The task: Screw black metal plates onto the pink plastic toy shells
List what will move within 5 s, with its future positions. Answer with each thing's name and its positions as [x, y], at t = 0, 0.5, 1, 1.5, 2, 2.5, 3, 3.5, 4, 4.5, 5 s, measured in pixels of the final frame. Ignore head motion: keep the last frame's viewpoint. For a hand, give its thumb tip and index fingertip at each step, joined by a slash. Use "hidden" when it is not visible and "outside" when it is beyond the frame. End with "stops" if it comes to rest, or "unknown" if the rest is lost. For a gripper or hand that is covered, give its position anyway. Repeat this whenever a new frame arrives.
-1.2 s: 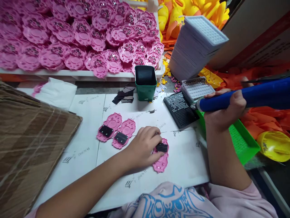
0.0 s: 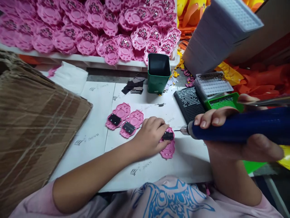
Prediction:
blue electric screwdriver: [240, 127] [221, 130] [221, 130] [218, 131] [220, 133] [275, 103] [276, 92] [275, 91] [272, 99] [234, 130] [224, 129]
right hand: [266, 140]/[249, 99] [235, 145]/[221, 123] [228, 143]/[214, 127] [219, 144]/[201, 129] [210, 146]/[202, 134] outside [270, 85]/[288, 67] [266, 85]/[271, 72] outside [245, 143]/[234, 103] [237, 143]/[225, 106]

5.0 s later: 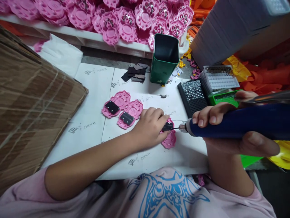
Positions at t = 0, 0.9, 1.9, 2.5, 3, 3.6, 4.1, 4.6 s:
blue electric screwdriver: [240, 123] [233, 130] outside [287, 74] [285, 93] [227, 126] [218, 125] [218, 123]
left hand: [169, 131]/[167, 118] [172, 132]/[166, 120] [170, 143]/[171, 118] [169, 144]/[174, 120] [168, 145]/[174, 113] [170, 145]/[174, 109] stops
right hand: [254, 138]/[244, 97] [235, 145]/[233, 107] outside/[288, 64] [276, 72]/[281, 70] outside [247, 143]/[240, 106] [234, 140]/[227, 108] [238, 137]/[236, 96]

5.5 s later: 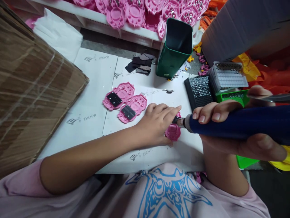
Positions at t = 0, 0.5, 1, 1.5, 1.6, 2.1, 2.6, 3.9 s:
blue electric screwdriver: [238, 124] [238, 121] [239, 122] [238, 124] [237, 126] [232, 127] [279, 127] outside
left hand: [173, 142]/[180, 108] [173, 144]/[179, 108] [173, 143]/[179, 109] [173, 142]/[179, 109] [173, 141]/[180, 109] [173, 139]/[180, 106] [177, 149]/[178, 107] [174, 149]/[173, 120]
right hand: [264, 141]/[246, 114] [266, 139]/[270, 89] [265, 140]/[272, 90] [254, 143]/[249, 117] [247, 144]/[238, 123] [223, 140]/[203, 127] outside outside

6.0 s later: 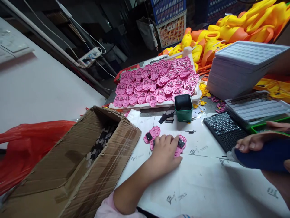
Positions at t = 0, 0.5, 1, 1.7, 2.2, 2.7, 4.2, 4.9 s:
blue electric screwdriver: hidden [269, 157] hidden hidden hidden outside outside outside
pink toy shell with black plate: [179, 146] [167, 143] [167, 141] [155, 131] [156, 134] stops
left hand: [180, 157]/[179, 138] [159, 151]/[166, 134] [164, 148]/[167, 133] [155, 137]/[157, 126] [165, 133]/[159, 119] [163, 119]/[154, 109] [183, 167]/[186, 166] [164, 121]/[166, 116]

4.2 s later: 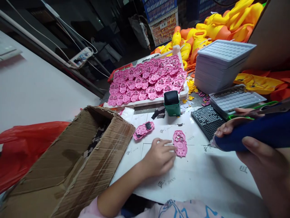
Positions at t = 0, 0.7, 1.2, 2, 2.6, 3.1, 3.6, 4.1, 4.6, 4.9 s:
blue electric screwdriver: [254, 133] [259, 133] [265, 129] [267, 128] [285, 128] outside outside outside outside outside
pink toy shell: [180, 144] [182, 142] [182, 142] [182, 142] [189, 147] [200, 144] [197, 142] stops
black metal plate: hidden [157, 113] [162, 115] [180, 137] [190, 144] [200, 140] stops
left hand: [172, 155]/[175, 155] [156, 116]/[158, 112] [159, 115]/[161, 113] [176, 133]/[178, 134] [186, 145]/[190, 143] [196, 141]/[200, 140] [196, 142]/[199, 140] [195, 141]/[199, 139] [195, 142]/[200, 140] [196, 142]/[199, 141]
right hand: [238, 135]/[239, 112] [238, 136]/[233, 115] [239, 136]/[235, 111] [241, 136]/[238, 112] [268, 135]/[264, 104] [262, 81]/[270, 77] [253, 85]/[257, 86] [253, 85]/[259, 84] [248, 86]/[258, 81] [254, 82]/[261, 84]

